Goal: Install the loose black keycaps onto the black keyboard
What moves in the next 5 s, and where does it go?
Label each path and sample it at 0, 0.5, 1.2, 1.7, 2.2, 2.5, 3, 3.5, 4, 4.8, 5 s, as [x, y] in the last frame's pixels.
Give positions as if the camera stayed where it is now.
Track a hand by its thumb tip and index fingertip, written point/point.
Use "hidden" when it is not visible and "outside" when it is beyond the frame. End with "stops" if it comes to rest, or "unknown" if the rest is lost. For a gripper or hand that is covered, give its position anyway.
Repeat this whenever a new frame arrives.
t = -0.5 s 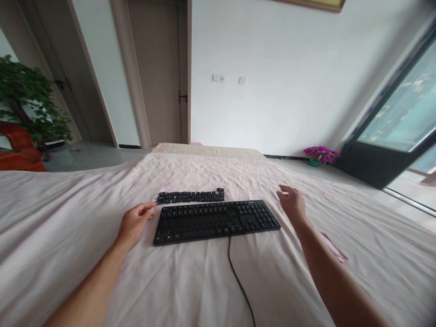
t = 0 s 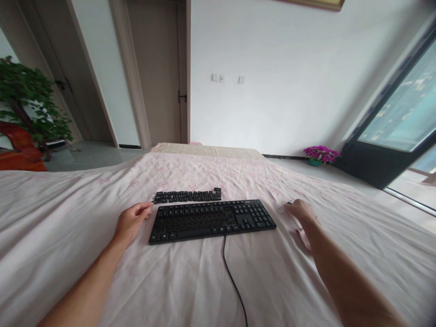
black wire keycap puller: [289, 203] [293, 199] [222, 199] [224, 197] [225, 196] [223, 197] [228, 195] [230, 196] [250, 202] [282, 210] [282, 210]
left hand: [152, 208]/[152, 205] [152, 209]/[151, 205] [220, 194]/[220, 194] [225, 199]/[225, 203] [219, 202]/[223, 200] [218, 205]/[223, 202] [223, 210]/[224, 207] [222, 209]/[225, 205] [213, 202]/[212, 197] [206, 207]/[207, 201] unknown
right hand: [287, 207]/[291, 208] [289, 202]/[292, 200] [221, 205]/[221, 205] [226, 203]/[218, 199] [227, 196]/[225, 198] [223, 199]/[222, 201] [223, 198]/[222, 203] [229, 196]/[225, 201] [270, 192]/[273, 199] [212, 206]/[204, 203] [212, 206]/[204, 205]

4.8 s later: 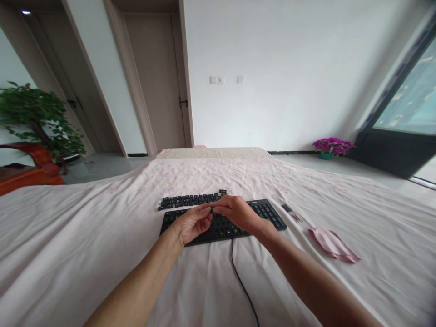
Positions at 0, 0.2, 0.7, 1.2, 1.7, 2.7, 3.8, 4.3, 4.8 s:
right hand: [215, 209]/[207, 207] [215, 209]/[207, 209] [213, 211]/[208, 207] [212, 210]/[209, 210] [213, 214]/[208, 209] [214, 215]/[214, 215] [210, 214]/[207, 217] stops

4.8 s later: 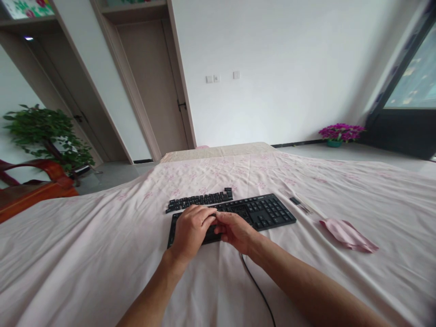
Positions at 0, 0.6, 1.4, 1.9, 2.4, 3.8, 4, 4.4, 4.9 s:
small black keycap: hidden [214, 209] [232, 196] [235, 204] stops
left hand: [212, 217]/[217, 211] [213, 211]/[212, 207] [195, 202]/[197, 200] [169, 214]/[171, 210] [171, 216]/[174, 212] stops
right hand: [216, 213]/[213, 219] [218, 214]/[211, 207] [233, 198]/[230, 196] [238, 205]/[235, 203] stops

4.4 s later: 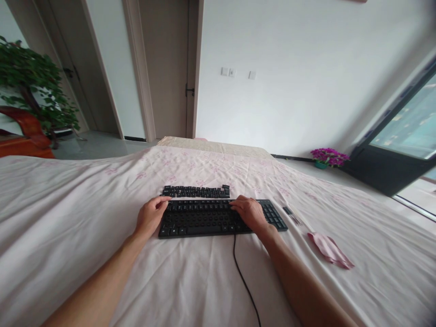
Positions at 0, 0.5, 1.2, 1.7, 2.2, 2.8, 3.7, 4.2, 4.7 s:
right hand: [233, 206]/[230, 205] [235, 205]/[232, 204] [232, 207]/[232, 211] [235, 213]/[230, 210] [248, 206]/[238, 200] [233, 208]/[227, 204] [243, 208]/[232, 203] [245, 208]/[233, 202] [246, 194]/[242, 191]

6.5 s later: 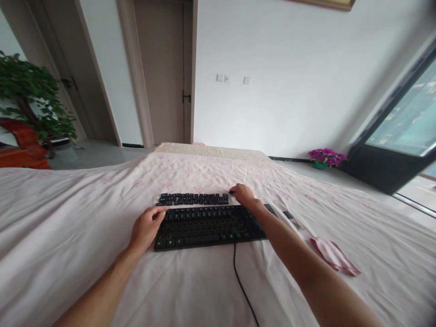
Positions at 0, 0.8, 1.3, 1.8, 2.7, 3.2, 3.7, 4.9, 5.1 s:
black wire keycap puller: [290, 216] [290, 216] hidden hidden [256, 212] [237, 204] [233, 203] stops
left hand: [164, 212]/[167, 208] [164, 213]/[167, 209] [163, 214]/[166, 210] [163, 214]/[166, 210] [174, 213]/[178, 209] [215, 206]/[221, 203] [224, 209]/[228, 206] [225, 217]/[229, 211] [228, 214]/[225, 214]
right hand: [235, 194]/[230, 191] [239, 194]/[236, 188] [287, 212]/[286, 212] [296, 217]/[291, 214] [254, 212]/[248, 203] [238, 195]/[233, 196] [233, 196]/[228, 201] [233, 198]/[229, 205] [233, 200]/[228, 206]

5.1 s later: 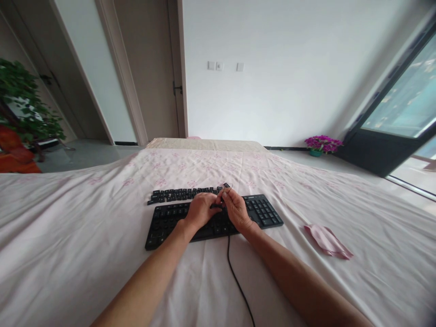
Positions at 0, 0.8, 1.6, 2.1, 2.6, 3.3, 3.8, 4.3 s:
black wire keycap puller: [222, 199] [224, 200] [231, 214] [258, 210] [282, 206] stops
small black keycap: hidden hidden hidden [203, 210] [198, 209] [201, 217] stops
left hand: [221, 207]/[219, 207] [222, 208]/[218, 207] [227, 240]/[221, 239] [199, 209]/[198, 207] [192, 211]/[188, 209] [199, 214]/[196, 217] [201, 216]/[196, 216] [201, 217]/[199, 213]
right hand: [224, 193]/[220, 199] [227, 196]/[222, 203] [229, 195]/[223, 198] [279, 196]/[278, 195] [206, 215]/[200, 208] [206, 227]/[201, 212] [207, 231]/[201, 214] [207, 237]/[200, 219]

